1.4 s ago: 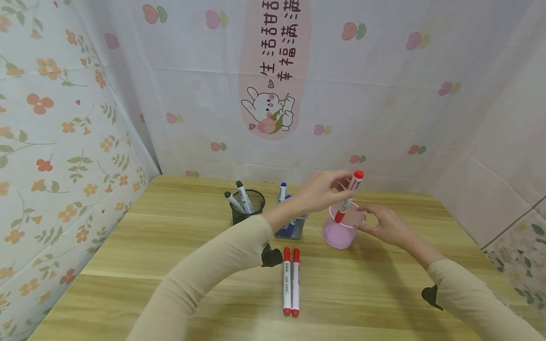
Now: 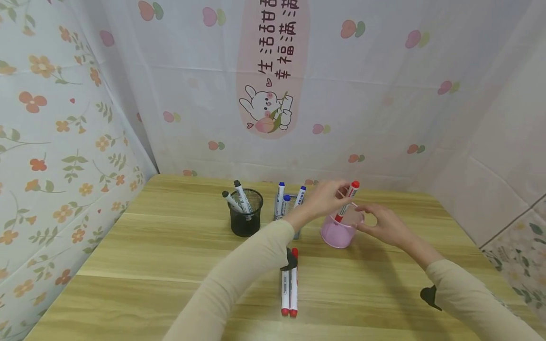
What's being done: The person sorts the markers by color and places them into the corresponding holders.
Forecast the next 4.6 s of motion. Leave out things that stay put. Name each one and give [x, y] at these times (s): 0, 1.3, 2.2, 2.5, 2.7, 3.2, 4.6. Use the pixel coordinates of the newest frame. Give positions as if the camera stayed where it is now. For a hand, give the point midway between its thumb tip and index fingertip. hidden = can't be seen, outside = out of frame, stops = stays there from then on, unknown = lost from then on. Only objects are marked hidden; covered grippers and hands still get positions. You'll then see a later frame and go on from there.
red-capped white marker: [346, 202] [338, 223] stops
left hand: [357, 198] [350, 212] [343, 262] [322, 288] [307, 296] [292, 298] [303, 292]

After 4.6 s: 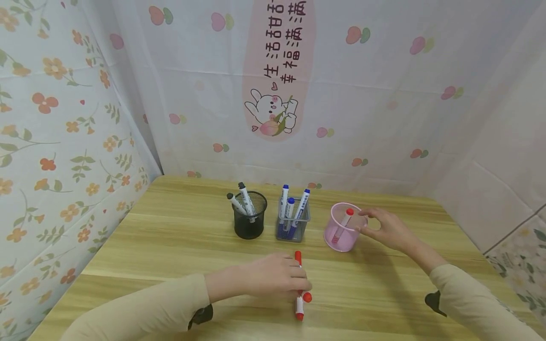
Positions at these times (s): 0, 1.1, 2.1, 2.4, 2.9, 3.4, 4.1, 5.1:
red-capped white marker: [300, 287] [342, 233] [357, 188] [355, 186] [353, 191] [345, 205] [341, 223] [344, 230]
left hand: [307, 294] [356, 224] [370, 176] [368, 174] [365, 181] [356, 199] [349, 216] [356, 239]

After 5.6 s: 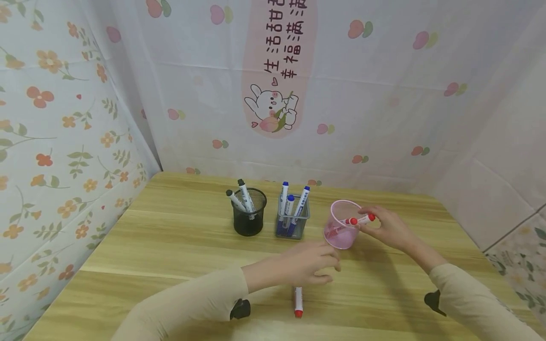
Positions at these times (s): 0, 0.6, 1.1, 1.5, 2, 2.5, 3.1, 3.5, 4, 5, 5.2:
red-capped white marker: [299, 287] [299, 287] [298, 282] [297, 283] [300, 287] [321, 278] [345, 260] [353, 248] [364, 226] [359, 187] [356, 186]
left hand: [339, 276] [303, 298] [303, 309] [301, 308] [310, 307] [337, 287] [360, 257] [369, 243] [381, 219] [376, 178] [373, 176]

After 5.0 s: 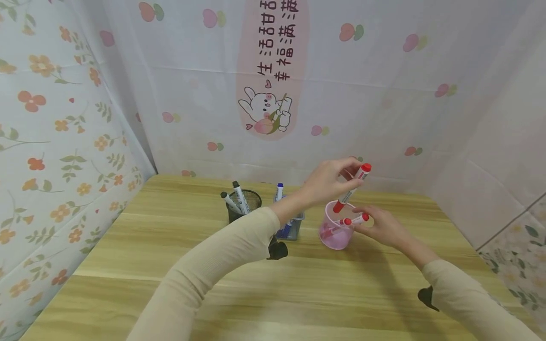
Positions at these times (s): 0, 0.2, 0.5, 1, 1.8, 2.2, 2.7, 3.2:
red-capped white marker: [352, 188] [349, 187] [349, 185] [352, 188] [345, 207] [341, 218] stops
left hand: [368, 178] [365, 176] [363, 173] [366, 178] [358, 201] [352, 209] [352, 208] unknown

